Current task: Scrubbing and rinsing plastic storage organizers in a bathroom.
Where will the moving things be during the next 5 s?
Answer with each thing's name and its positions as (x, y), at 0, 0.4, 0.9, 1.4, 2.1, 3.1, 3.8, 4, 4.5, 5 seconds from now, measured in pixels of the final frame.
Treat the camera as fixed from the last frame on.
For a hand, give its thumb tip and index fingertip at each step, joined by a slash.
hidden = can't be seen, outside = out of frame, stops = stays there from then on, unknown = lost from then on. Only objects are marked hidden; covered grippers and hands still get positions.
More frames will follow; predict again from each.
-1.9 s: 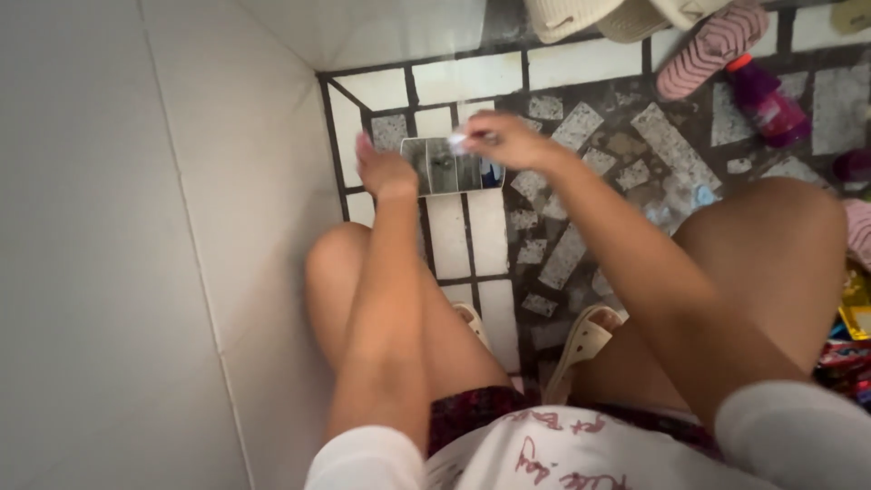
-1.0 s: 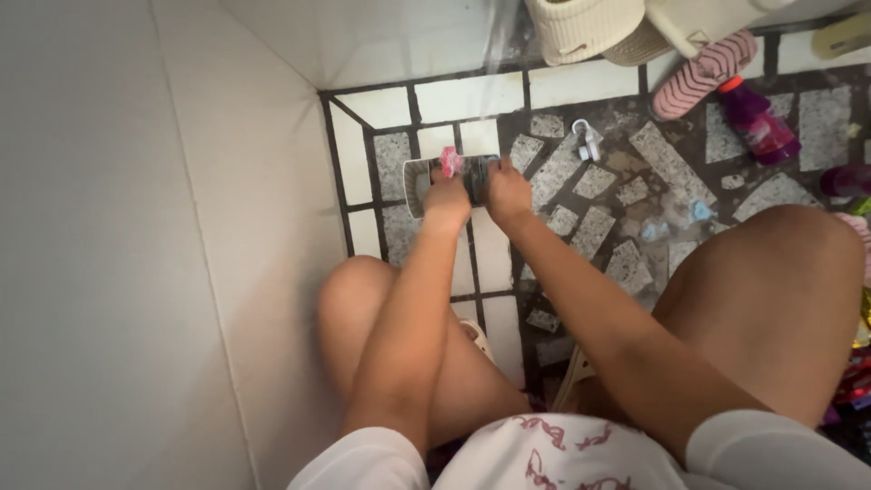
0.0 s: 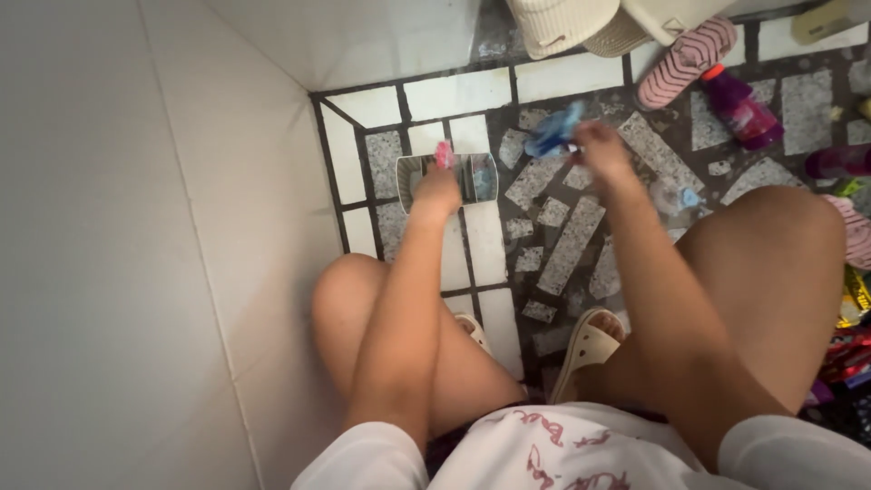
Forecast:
white perforated plastic organizer: (448, 181) (455, 187) (450, 193) (449, 200) (452, 200) (440, 151) (438, 142) (426, 124) (405, 181) (404, 251)
pink scouring sponge: (444, 155) (433, 143) (399, 148) (386, 183) (379, 186) (370, 152) (373, 149) (352, 113) (321, 140) (338, 226)
crumpled blue sachet: (555, 132) (582, 139) stops
left hand: (448, 196)/(447, 180) (442, 173)/(449, 167) (413, 176)/(414, 173) (409, 200)/(407, 199) (399, 170)/(392, 190) (395, 165)/(393, 160) (402, 156)/(396, 167) (379, 131)/(374, 116) (384, 203)/(363, 160) (387, 285)/(352, 237)
right hand: (578, 126)/(573, 128) (533, 151)/(515, 149) (478, 206)/(473, 199) (481, 203)/(473, 200) (497, 150)/(485, 182) (470, 152)/(472, 109) (469, 161)/(468, 124) (467, 129)/(475, 105) (442, 133)/(459, 153) (426, 207)/(433, 216)

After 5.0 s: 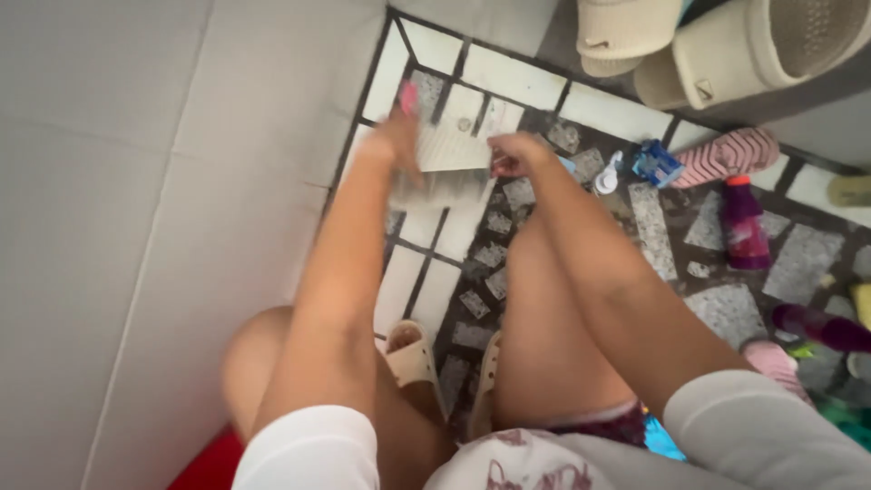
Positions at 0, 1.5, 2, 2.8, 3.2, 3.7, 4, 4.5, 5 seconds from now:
white perforated plastic organizer: (446, 166) (460, 88) (473, 64) outside outside (512, 19) (512, 17) (508, 16) (559, 13)
pink scouring sponge: (408, 99) (392, 110) (356, 88) (552, 175) (552, 175) (552, 175) (548, 186) (536, 66) (540, 112)
left hand: (418, 182)/(412, 122) (403, 95)/(401, 96) (373, 79)/(378, 119) (537, 93)/(465, 20) (495, 53)/(419, 6) (511, 85)/(461, 50) (513, 91)/(468, 58) (498, 82)/(457, 49) (467, 42)/(517, 68)
right hand: (487, 142)/(488, 154) (507, 107)/(532, 72) (527, 83)/(538, 70) (530, 90)/(518, 74) (543, 108)/(549, 102) (545, 169)/(574, 145) (535, 180)/(568, 172) (540, 96)/(535, 85) (499, 84)/(487, 73)

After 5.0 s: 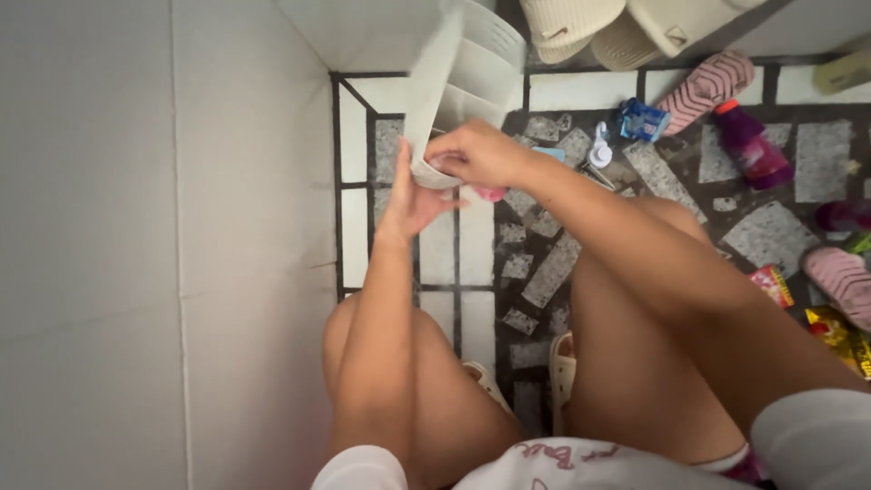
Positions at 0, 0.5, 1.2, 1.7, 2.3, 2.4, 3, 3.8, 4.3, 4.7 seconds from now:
white perforated plastic organizer: (460, 88) (411, 85) (387, 75) (391, 79) (393, 76) (376, 67) (403, 53) (435, 52) (430, 43) (458, 56)
pink scouring sponge: (489, 192) (448, 166) (424, 150) (431, 154) (450, 140) (479, 117) (494, 95) (436, 138) (428, 127) hidden
left hand: (393, 140)/(444, 141) (399, 143)/(397, 124) (365, 134)/(392, 120) (387, 138)/(389, 122) (366, 131)/(394, 118) (341, 131)/(382, 117) (371, 118)/(401, 104) (393, 112)/(413, 99) (382, 107)/(405, 94) (405, 106)/(428, 97)
right hand: (436, 165)/(422, 160) (453, 163)/(414, 158) (428, 157)/(417, 148) (432, 147)/(411, 133) (470, 127)/(441, 117) (498, 111)/(473, 100) (508, 87)/(508, 66) (457, 139)/(433, 129) (451, 138)/(426, 128) (456, 136)/(444, 127)

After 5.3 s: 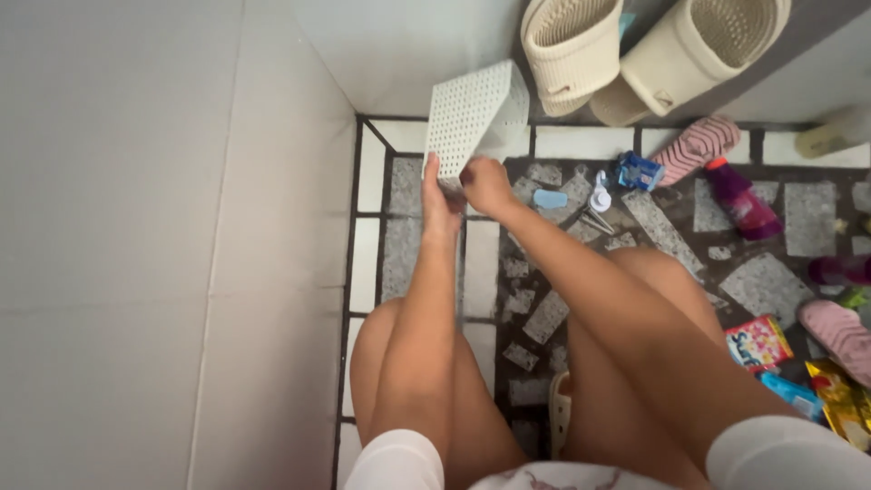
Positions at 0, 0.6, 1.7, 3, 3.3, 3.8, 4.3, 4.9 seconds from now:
white perforated plastic organizer: (475, 120) (439, 116) (413, 129) (464, 140) (486, 153) (481, 151) (480, 142) (502, 150)
pink scouring sponge: hidden (486, 167) (480, 138) (519, 133) (538, 151) (524, 134) (540, 185) (549, 201)
left hand: (433, 157)/(449, 152) (398, 165)/(423, 155) (374, 177)/(396, 170) (430, 177)/(464, 170) (446, 185)/(476, 189) (420, 186)/(432, 195) (420, 142)/(419, 130) (430, 122)/(441, 116)
right hand: (466, 175)/(460, 174) (486, 132)/(482, 142) (473, 150)/(474, 134) (489, 114)/(507, 116) (517, 133)/(515, 127) (510, 138)/(511, 112) (518, 184)/(537, 136) (553, 164)/(541, 185)

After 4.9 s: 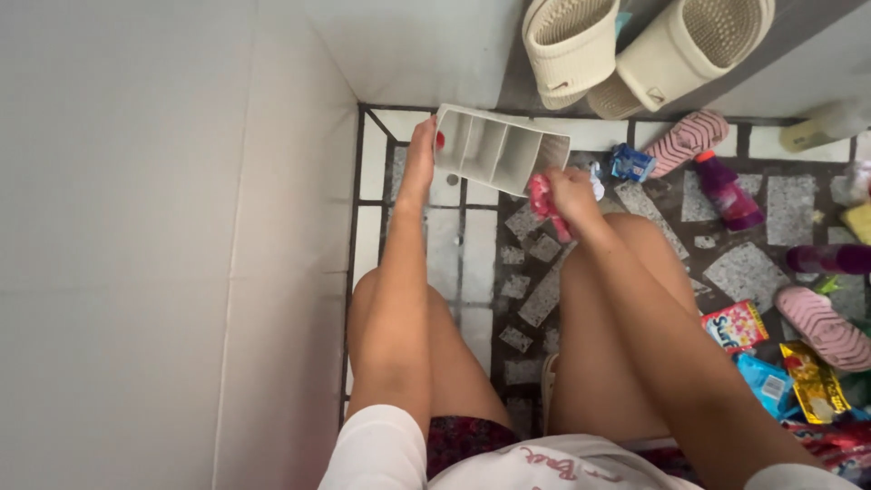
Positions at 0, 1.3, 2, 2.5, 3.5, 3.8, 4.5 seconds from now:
white perforated plastic organizer: (499, 151) (495, 161) (488, 151) (490, 144) (502, 94) (545, 56) (555, 15)
pink scouring sponge: (546, 203) (544, 199) (537, 175) (544, 169) (556, 160) (602, 115) (625, 61)
small red scrap: (440, 139) hidden hidden hidden hidden (484, 114) (509, 100)
left hand: (427, 121)/(438, 115) (468, 178)/(463, 159) (472, 184)/(468, 165) (472, 174)/(477, 160) (462, 146)/(461, 143) (489, 123)/(479, 112) (500, 78)/(511, 83)
right hand: (551, 166)/(538, 187) (552, 168)/(550, 174) (539, 144)/(546, 153) (546, 136)/(554, 140) (580, 131)/(575, 99) (628, 79)/(629, 82) (639, 41)/(645, 23)

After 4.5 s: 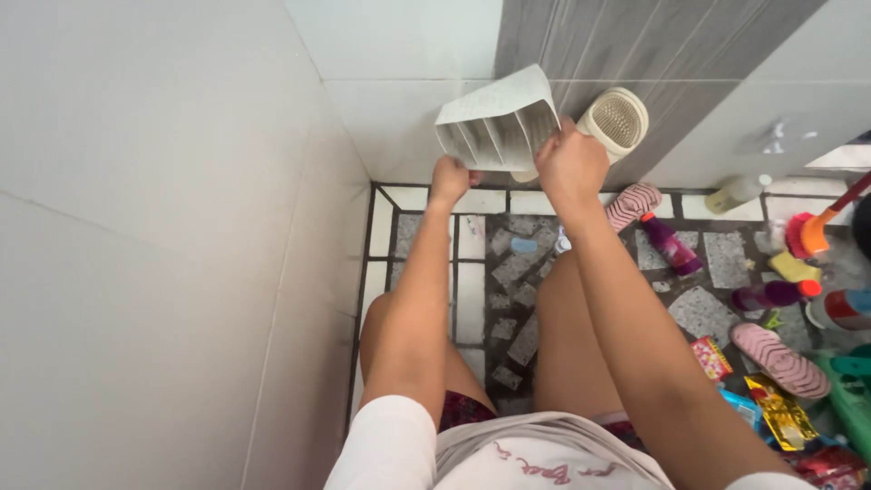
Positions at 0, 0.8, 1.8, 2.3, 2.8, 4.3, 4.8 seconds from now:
white perforated plastic organizer: (499, 121) (492, 114) (471, 155) (447, 185) (516, 160) (455, 199) (445, 192)
pink scouring sponge: (547, 148) (536, 145) (528, 185) (494, 170) (570, 157) (460, 132) (469, 145)
small red scrap: (474, 181) (468, 162) (457, 220) hidden hidden (486, 253) (486, 253)
left hand: (466, 165)/(474, 169) (452, 138)/(455, 143) (403, 170)/(442, 196) (457, 268)/(458, 260) (446, 194)/(455, 182) (406, 190)/(440, 185) (399, 174)/(432, 174)
right hand: (554, 136)/(556, 125) (544, 133)/(548, 119) (527, 155)/(528, 156) (484, 153)/(489, 152) (571, 153)/(577, 141) (455, 138)/(480, 118) (481, 155)/(463, 141)

